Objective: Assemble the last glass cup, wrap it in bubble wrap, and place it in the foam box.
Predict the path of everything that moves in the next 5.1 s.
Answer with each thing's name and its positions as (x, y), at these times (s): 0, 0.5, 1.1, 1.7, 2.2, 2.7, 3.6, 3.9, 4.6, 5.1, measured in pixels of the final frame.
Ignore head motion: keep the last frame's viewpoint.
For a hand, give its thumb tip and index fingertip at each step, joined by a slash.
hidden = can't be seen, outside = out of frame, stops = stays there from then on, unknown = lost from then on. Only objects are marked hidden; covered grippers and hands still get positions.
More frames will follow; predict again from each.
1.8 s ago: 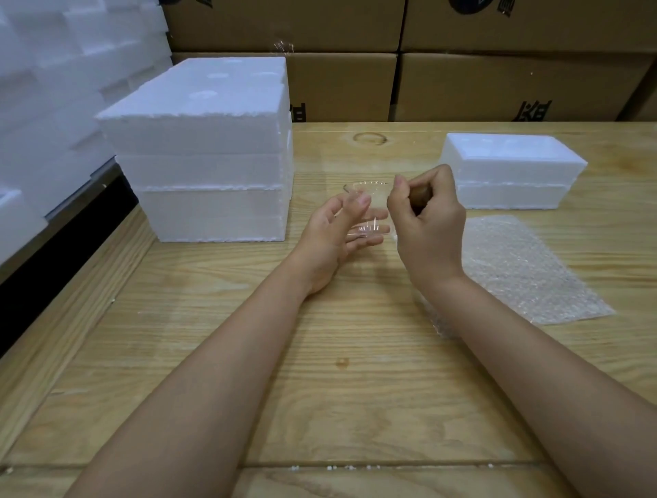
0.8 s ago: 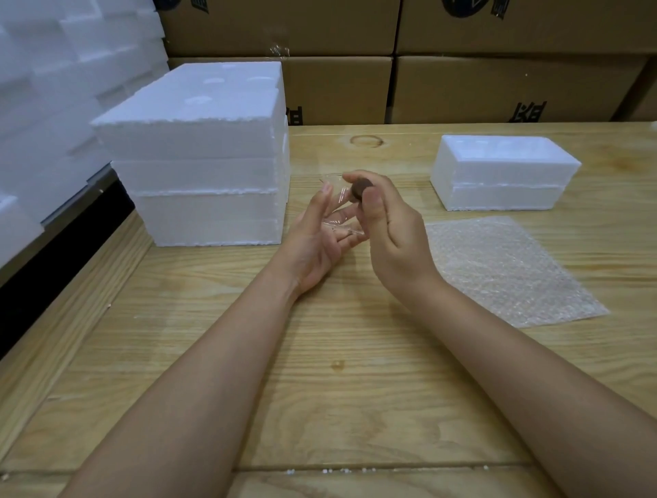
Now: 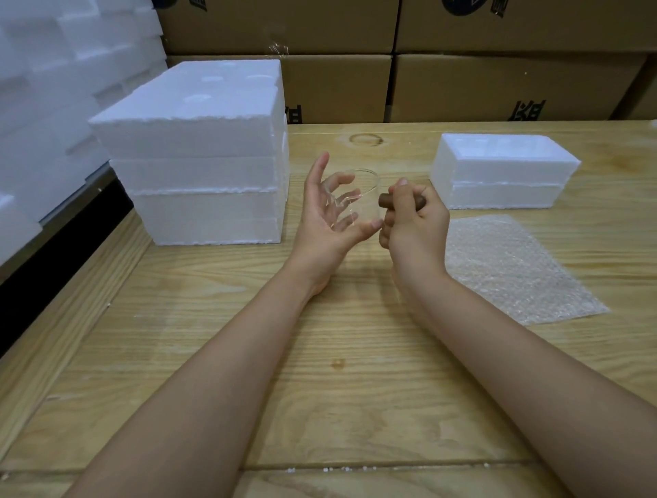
glass cup with wooden handle: (355, 199) (344, 204) (338, 199) (354, 202) (361, 214) (359, 211) (362, 208) (358, 211) (367, 210) (358, 229)
left hand: (381, 226)/(331, 160) (356, 208)/(352, 183) (356, 209)/(345, 179) (378, 211)/(340, 190) (380, 237)/(352, 183) (376, 240)/(349, 185) (382, 240)/(346, 188) (383, 237)/(341, 189) (391, 237)/(350, 186) (377, 249)/(343, 210)
right hand: (400, 178)/(391, 194) (347, 201)/(353, 182) (352, 213)/(357, 170) (378, 189)/(383, 193) (396, 197)/(382, 213) (397, 191)/(385, 211) (410, 184)/(405, 202) (406, 182)/(401, 200) (417, 176)/(410, 200) (386, 207)/(390, 224)

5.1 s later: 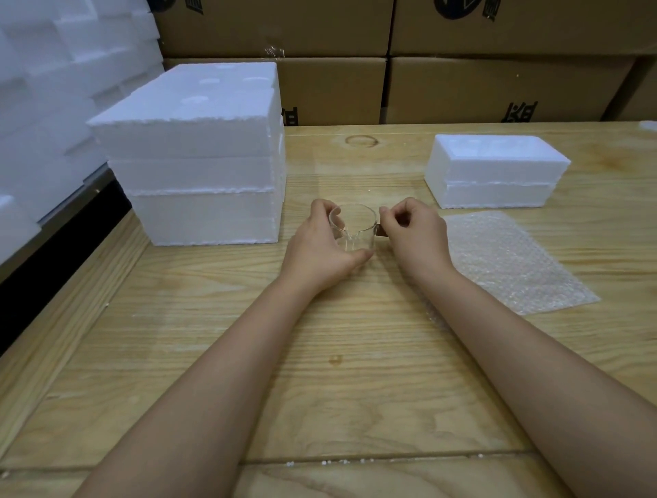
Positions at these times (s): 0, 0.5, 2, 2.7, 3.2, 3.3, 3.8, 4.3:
glass cup with wooden handle: (354, 228) (366, 251) (372, 258) (379, 238) (356, 214) (354, 208) (370, 193) (399, 196)
bubble wrap sheet: (496, 264) (480, 275) (365, 209) (366, 217) (375, 217) (374, 206) (382, 188) (405, 192)
left hand: (373, 248)/(339, 209) (372, 281)/(358, 229) (351, 207)/(340, 193) (336, 203)/(343, 199) (338, 179)/(345, 180) (333, 175)/(340, 177) (335, 176)/(334, 148) (368, 200)/(320, 179)
right hand: (382, 206)/(385, 222) (408, 255)/(425, 254) (389, 173)/(389, 157) (422, 240)/(427, 238) (394, 198)/(404, 192) (392, 193)/(400, 187) (408, 178)/(413, 176) (451, 171)/(434, 181)

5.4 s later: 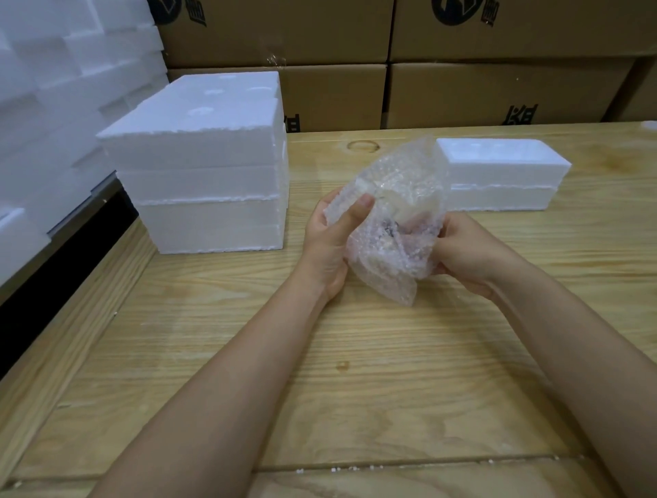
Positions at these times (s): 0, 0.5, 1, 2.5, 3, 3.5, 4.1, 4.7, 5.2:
glass cup with wooden handle: (378, 226) (369, 234) (362, 226) (370, 227) (376, 219) (358, 227) (374, 229) (362, 229) (336, 217)
bubble wrap sheet: (395, 216) (397, 222) (390, 201) (374, 192) (389, 206) (364, 228) (374, 229) (362, 229) (342, 217)
left hand: (389, 194)/(361, 188) (359, 198)/(358, 199) (348, 187)/(347, 189) (352, 202)/(364, 197) (365, 200)/(356, 188) (350, 231)/(356, 200) (384, 222)/(381, 194) (355, 233)/(364, 189) (322, 229)/(324, 193)
right hand: (399, 248)/(390, 234) (454, 226)/(441, 228) (390, 215)/(385, 216) (378, 193)/(378, 197) (384, 234)/(379, 239) (362, 201)/(338, 212) (384, 220)/(373, 201) (367, 236)/(353, 187) (355, 236)/(364, 196)

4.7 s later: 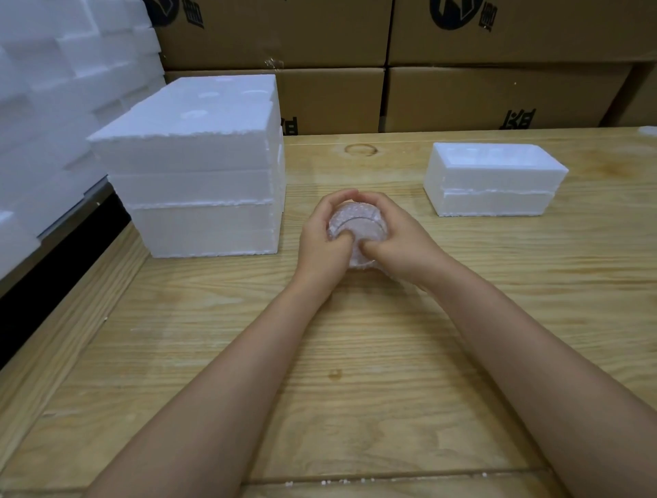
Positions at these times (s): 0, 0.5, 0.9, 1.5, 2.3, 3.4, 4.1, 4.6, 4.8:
glass cup with wooden handle: (357, 234) (331, 222) (346, 201) (367, 196) (358, 214) (321, 216) stops
bubble wrap sheet: (357, 234) (337, 222) (353, 201) (371, 196) (363, 214) (326, 216) stops
small foam box base: (490, 202) (490, 202) (490, 202) (490, 202) (490, 202) (490, 202) (490, 202) (459, 269) (450, 284)
small foam box lid: (495, 166) (495, 166) (495, 166) (495, 166) (495, 166) (495, 166) (495, 166) (463, 223) (454, 235)
left hand: (349, 238)/(359, 194) (317, 234)/(320, 198) (338, 191)/(346, 193) (351, 202)/(344, 181) (331, 214)/(338, 195) (457, 237)/(427, 202) (444, 230)/(422, 201) (377, 254)/(374, 220) (359, 236)/(365, 225)
right hand: (362, 242)/(348, 192) (350, 242)/(359, 201) (376, 197)/(376, 203) (406, 175)/(410, 202) (388, 211)/(386, 208) (566, 196)/(580, 197) (546, 224)/(575, 201) (556, 255)/(535, 248) (545, 253)/(525, 259)

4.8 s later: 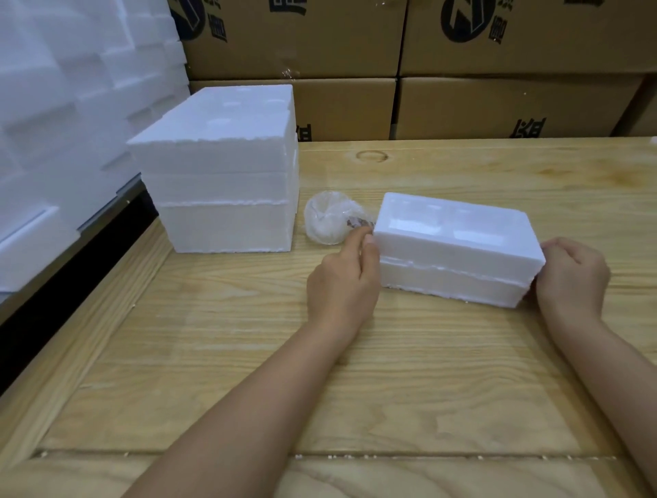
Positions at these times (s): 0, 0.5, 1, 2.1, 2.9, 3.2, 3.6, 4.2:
glass cup with wooden handle: (331, 218) (331, 218) (331, 218) (331, 218) (339, 216) (370, 193) (372, 209) (378, 197)
bubble wrap sheet: (335, 218) (335, 218) (335, 218) (335, 218) (344, 215) (376, 192) (378, 208) (386, 196)
small foam box base: (453, 281) (455, 278) (452, 260) (423, 292) (393, 275) (422, 272) stops
small foam box lid: (457, 235) (459, 230) (462, 185) (454, 194) stops
left hand: (367, 234)/(373, 226) (391, 238)/(378, 210) (385, 249)/(394, 245) (355, 244)/(342, 259) (333, 241)/(322, 243) (338, 225)/(326, 217) (371, 237)/(353, 184) (365, 229)/(351, 171)
right hand: (547, 256)/(527, 261) (523, 231)/(517, 206) (511, 184)/(516, 181) (462, 252)/(463, 260) (367, 217)/(377, 228) (407, 193)/(403, 192) (415, 218)/(413, 196) (425, 194)/(435, 189)

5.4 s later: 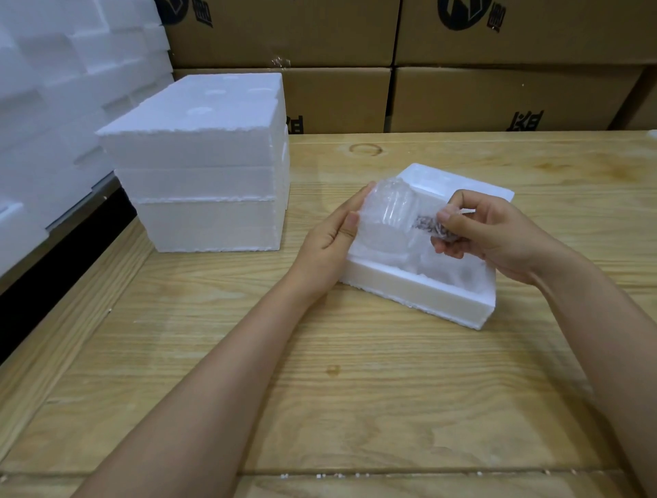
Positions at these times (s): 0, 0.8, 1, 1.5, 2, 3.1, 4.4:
glass cup with wooden handle: (388, 218) (390, 238) (390, 239) (369, 239) (369, 239) (369, 239) hidden
bubble wrap sheet: (393, 218) (396, 238) (395, 239) (377, 239) (377, 239) (377, 239) hidden
small foam box base: (420, 276) (420, 276) (420, 276) (417, 273) (399, 266) stops
small foam box lid: (452, 186) (452, 186) (452, 186) (452, 186) (449, 196) (411, 174) (402, 231)
left hand: (358, 211)/(369, 183) (358, 234)/(378, 203) (357, 237)/(381, 209) (384, 242)/(377, 203) (342, 207)/(343, 183) (336, 186)/(331, 192) (351, 232)/(342, 212)
right hand: (440, 214)/(451, 223) (424, 246)/(449, 244) (424, 252)/(449, 249) (442, 233)/(419, 231) (489, 207)/(485, 229) (503, 170)/(471, 164) (467, 229)/(465, 218)

